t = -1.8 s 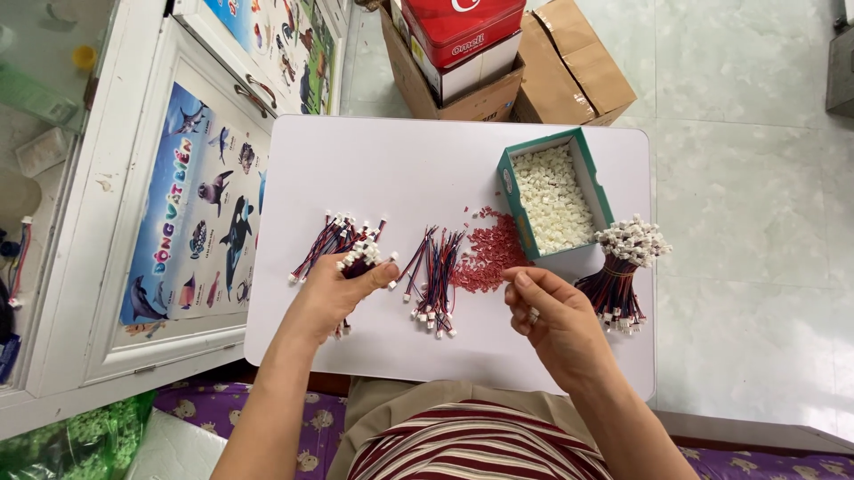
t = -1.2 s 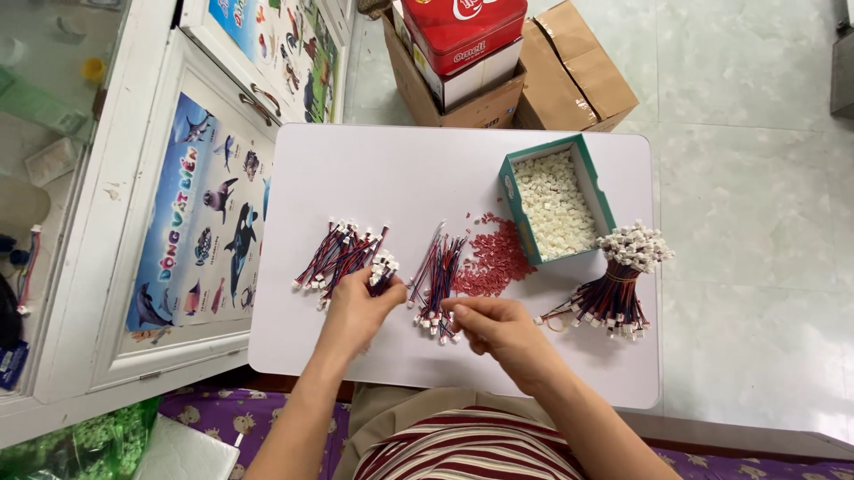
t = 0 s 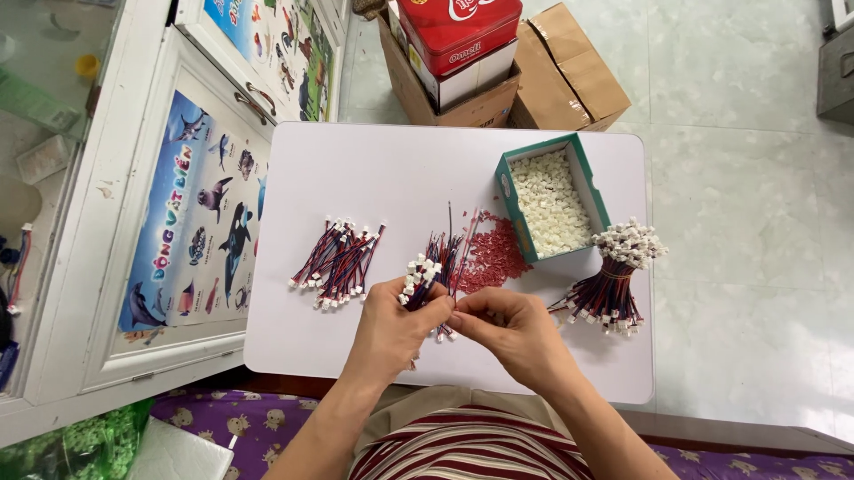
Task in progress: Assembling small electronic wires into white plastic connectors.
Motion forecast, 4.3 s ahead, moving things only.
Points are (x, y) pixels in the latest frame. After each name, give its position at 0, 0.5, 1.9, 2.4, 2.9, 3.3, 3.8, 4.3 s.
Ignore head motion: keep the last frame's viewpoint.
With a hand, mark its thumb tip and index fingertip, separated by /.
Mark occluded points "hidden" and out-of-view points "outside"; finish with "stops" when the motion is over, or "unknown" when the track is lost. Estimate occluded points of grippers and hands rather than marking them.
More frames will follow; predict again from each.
bunch of wires with white connectors: (418, 289) (401, 262) (430, 288) (443, 295) (448, 297) (445, 291) (456, 304) (455, 290)
red, blue and black wire lead: (460, 260) (444, 275) (448, 331) (453, 338) stops
small white plastic connector: hidden hidden (504, 302) (496, 293) (493, 304) (486, 305) (493, 294) (497, 298)
left hand: (447, 302)/(446, 309) (434, 260)/(435, 265) (465, 297)/(463, 305) (471, 310)/(466, 323) (478, 314)/(475, 329) (477, 310)/(477, 319) (482, 311)/(476, 294) (477, 302)/(458, 307)
right hand: (455, 320)/(455, 317) (450, 335)/(458, 332) (506, 294)/(488, 269) (513, 285)/(487, 278) (509, 301)/(490, 291) (494, 307)/(481, 295) (507, 294)/(497, 285) (509, 297)/(494, 285)

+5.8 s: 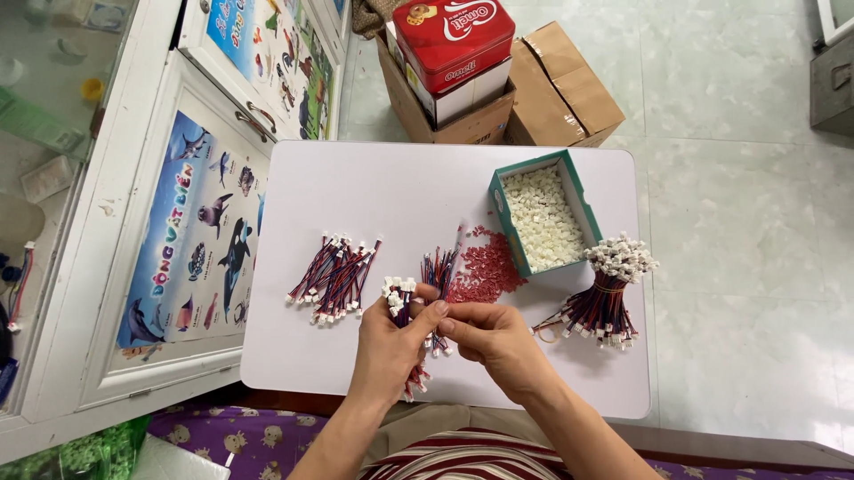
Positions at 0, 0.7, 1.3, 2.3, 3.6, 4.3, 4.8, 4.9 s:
bunch of wires with white connectors: (402, 309) (412, 308) (425, 307) (441, 313) (443, 302) (448, 315) (445, 298) (444, 298)
red, blue and black wire lead: (451, 268) (442, 354) (442, 361) (442, 364) (441, 360) stops
left hand: (439, 304)/(435, 302) (452, 310)/(453, 312) (460, 314)/(465, 318) (467, 331)/(468, 343) (467, 321)/(470, 334) (474, 313)/(465, 310) (465, 319)/(448, 322) (464, 319)/(447, 322)
right hand: (446, 322)/(434, 316) (473, 315)/(460, 315) (482, 294)/(468, 298) (493, 312)/(486, 307) stops

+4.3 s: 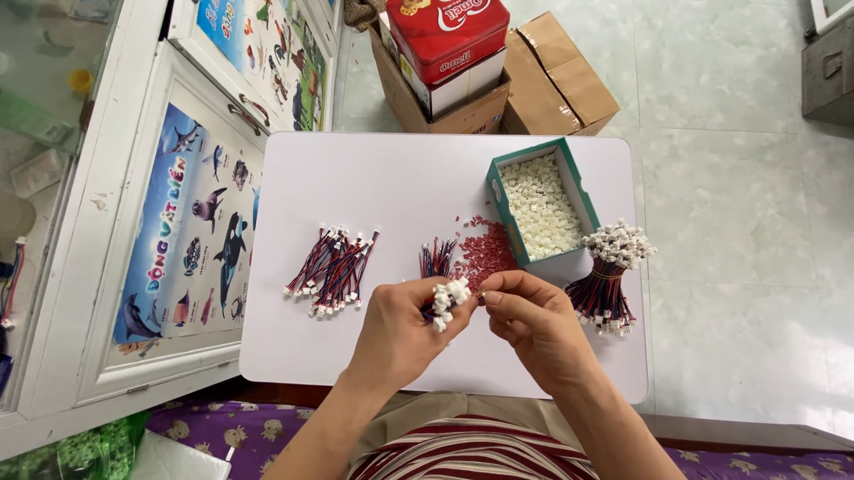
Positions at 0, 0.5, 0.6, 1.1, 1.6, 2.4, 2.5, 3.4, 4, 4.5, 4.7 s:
bunch of wires with white connectors: (446, 305) (442, 288) (441, 289) (441, 286) (430, 284) (426, 317) (423, 312) (421, 300) (416, 292) (408, 285) (422, 298)
red, blue and black wire lead: (440, 348) (441, 346) (440, 346) (437, 344) (444, 311) hidden hidden hidden hidden hidden hidden
red, blue and black wire lead: hidden hidden hidden hidden hidden (448, 286) (448, 284) (450, 255) (430, 265) (431, 338) (429, 354)
small white plastic connector: (482, 296) (478, 303) (479, 305) (472, 300) (463, 296) hidden hidden hidden hidden hidden hidden
left hand: (472, 303)/(463, 300) (463, 309)/(446, 313) (462, 309)/(445, 313) (459, 306)/(440, 313) (457, 297)/(452, 299) (431, 327)/(425, 313) (439, 320)/(430, 314) (448, 306)/(445, 304) (443, 297)/(445, 297) (443, 288)/(447, 288) (460, 303)/(464, 303)
right hand: (493, 297)/(487, 289) (493, 302)/(486, 290) (493, 304)/(486, 292) (488, 304)/(480, 294) (471, 298)/(462, 292) (450, 320)/(446, 327) (450, 318)/(444, 329) (455, 312)/(452, 321) (456, 321)/(452, 325) (477, 318)/(466, 312) (482, 290)/(471, 290)

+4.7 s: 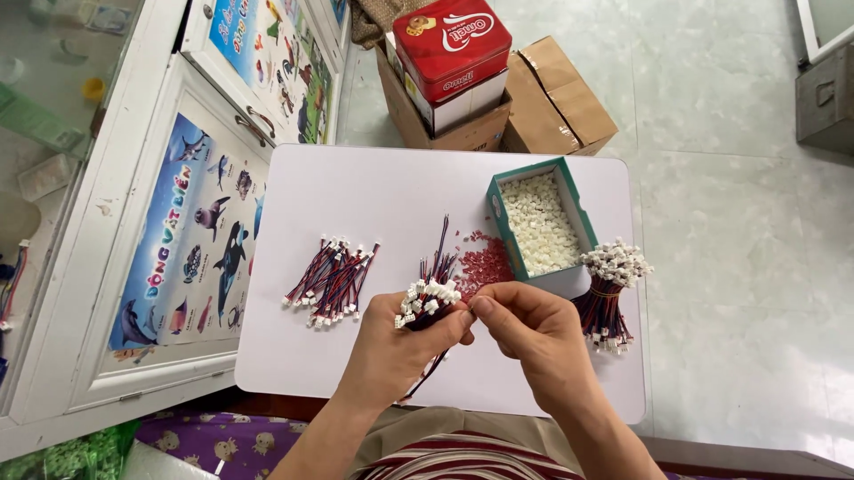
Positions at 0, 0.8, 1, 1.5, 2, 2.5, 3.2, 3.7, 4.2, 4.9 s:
bunch of wires with white connectors: (427, 309) (423, 310) (425, 307) (442, 317) (447, 318) (448, 318) (427, 306) (431, 310) (443, 319) (431, 270)
red, blue and black wire lead: (432, 365) (427, 359) (424, 361) (430, 374) (468, 348) (469, 343) (435, 359) (435, 366) (467, 343) hidden
small white plastic connector: hidden (493, 313) (499, 312) (490, 326) (491, 334) (486, 335) (481, 336) (488, 330) (485, 333) hidden
left hand: (464, 315)/(468, 315) (456, 315)/(457, 319) (455, 317)/(454, 322) (473, 339)/(472, 347) (473, 345)/(471, 353) (470, 345)/(470, 352) (459, 315)/(458, 326) (460, 326)/(455, 335) (468, 330)/(458, 337) (437, 277)/(425, 277)
right hand: (486, 302)/(475, 302) (501, 318)/(484, 292) (515, 306)/(497, 297) (507, 321)/(487, 318) (502, 333)/(485, 330) (498, 334)/(481, 332) (493, 336)/(481, 328) (501, 332)/(487, 321) (495, 334)/(482, 331) (503, 313)/(485, 313)

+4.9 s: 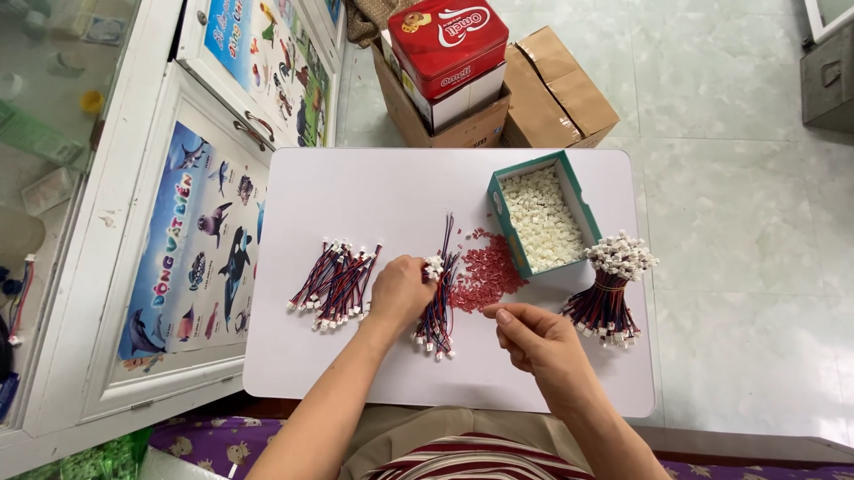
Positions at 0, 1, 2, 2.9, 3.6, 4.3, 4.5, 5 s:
bunch of wires with white connectors: (431, 272) (417, 298) (432, 314) (443, 322) (454, 316) (450, 308) stops
red, blue and black wire lead: hidden (438, 254) (440, 363) (449, 365) (456, 361) (447, 359) stops
left hand: (436, 279)/(425, 280) (453, 298)/(451, 298) (473, 316)/(472, 335) (474, 332)/(472, 339) (480, 332)/(478, 341) (476, 327)/(475, 337) stops
right hand: (503, 314)/(485, 314) (467, 306)/(462, 314) (493, 305)/(481, 306) (512, 305)/(503, 321) (508, 310)/(495, 305) (507, 313)/(492, 307) (508, 314)/(492, 308) (493, 320)/(482, 316)

